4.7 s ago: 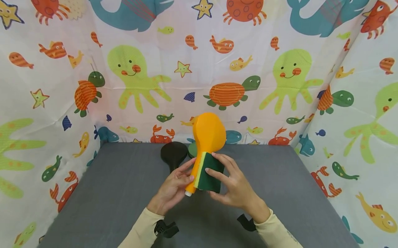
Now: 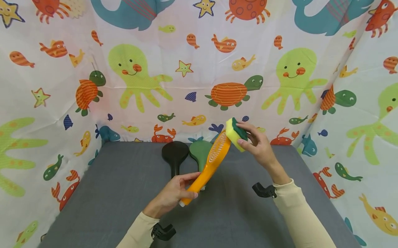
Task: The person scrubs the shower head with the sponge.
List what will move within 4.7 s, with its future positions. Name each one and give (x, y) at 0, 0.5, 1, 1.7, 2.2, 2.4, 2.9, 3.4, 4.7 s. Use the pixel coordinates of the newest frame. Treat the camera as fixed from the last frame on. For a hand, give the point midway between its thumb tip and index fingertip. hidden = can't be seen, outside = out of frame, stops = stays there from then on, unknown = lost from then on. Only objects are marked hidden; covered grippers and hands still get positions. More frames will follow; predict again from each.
orange shower head: (211, 163) (209, 160) (205, 155) (204, 153) (204, 152) (203, 151) (202, 148) stops
green and yellow sponge: (236, 134) (232, 137) (223, 147) (216, 157) (215, 160) (213, 163) (209, 171) (209, 172) (209, 175)
left hand: (203, 183) (203, 174) (201, 170) (201, 168) (200, 167) (199, 166) stops
right hand: (239, 133) (231, 141) (222, 154) (215, 163) (214, 167) (212, 171) (209, 178) (208, 180) (208, 182)

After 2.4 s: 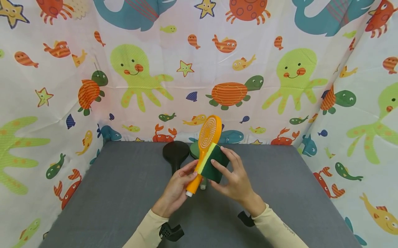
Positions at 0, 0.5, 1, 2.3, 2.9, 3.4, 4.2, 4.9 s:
green and yellow sponge: (213, 163) (209, 170) (209, 172) (210, 174) (210, 174) (209, 176) (213, 171) (222, 161)
right hand: (212, 170) (209, 177) (209, 179) (208, 181) (209, 182) (207, 183) (211, 177) (221, 165)

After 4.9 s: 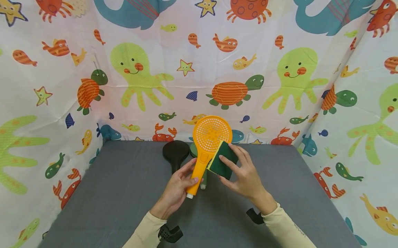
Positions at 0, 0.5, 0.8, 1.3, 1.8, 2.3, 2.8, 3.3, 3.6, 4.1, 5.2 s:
orange shower head: (206, 153) (207, 154) (207, 155) (209, 159) (209, 157) (211, 160) (210, 162) (213, 163) (215, 164) (212, 166) (210, 169)
green and yellow sponge: (223, 161) (228, 153) (228, 154) (236, 146) (229, 153) (234, 145) (227, 149) (232, 145) (234, 141) (222, 147) (217, 151)
left hand: (200, 167) (202, 169) (202, 170) (203, 173) (203, 172) (203, 174) (206, 175) (207, 175) (208, 177) (208, 176) (207, 174)
right hand: (222, 165) (225, 159) (226, 160) (233, 152) (226, 159) (232, 151) (226, 155) (229, 151) (230, 147) (219, 154) (214, 157)

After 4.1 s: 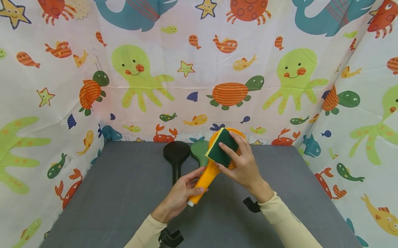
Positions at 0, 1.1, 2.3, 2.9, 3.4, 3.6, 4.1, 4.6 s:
orange shower head: (213, 167) (210, 169) (207, 147) (207, 149) (203, 150) stops
green and yellow sponge: (222, 147) (217, 152) (214, 162) (212, 171) (213, 168) (211, 171) (206, 181) (209, 174)
left hand: (208, 176) (207, 174) (202, 168) (200, 166) stops
right hand: (220, 154) (214, 158) (212, 168) (210, 179) (210, 176) (208, 179) (204, 189) (207, 182)

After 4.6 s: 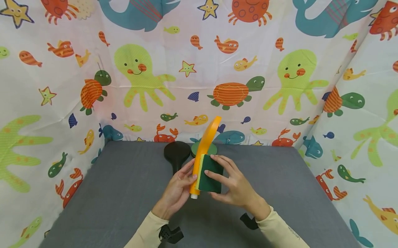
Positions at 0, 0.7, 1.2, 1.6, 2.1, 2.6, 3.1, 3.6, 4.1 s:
orange shower head: (203, 149) (206, 150) (206, 153) (206, 156) (208, 157) (215, 154) (223, 153) (228, 155) (231, 157)
green and yellow sponge: (210, 174) (211, 174) (217, 165) (222, 160) (232, 155) (244, 159) (252, 168) (259, 176) (259, 179)
left hand: (199, 166) (200, 167) (201, 169) (200, 170) (200, 172) (208, 169) (219, 166) (227, 167) (230, 169)
right hand: (208, 182) (209, 182) (214, 172) (220, 168) (230, 161) (241, 164) (249, 173) (256, 180) (255, 182)

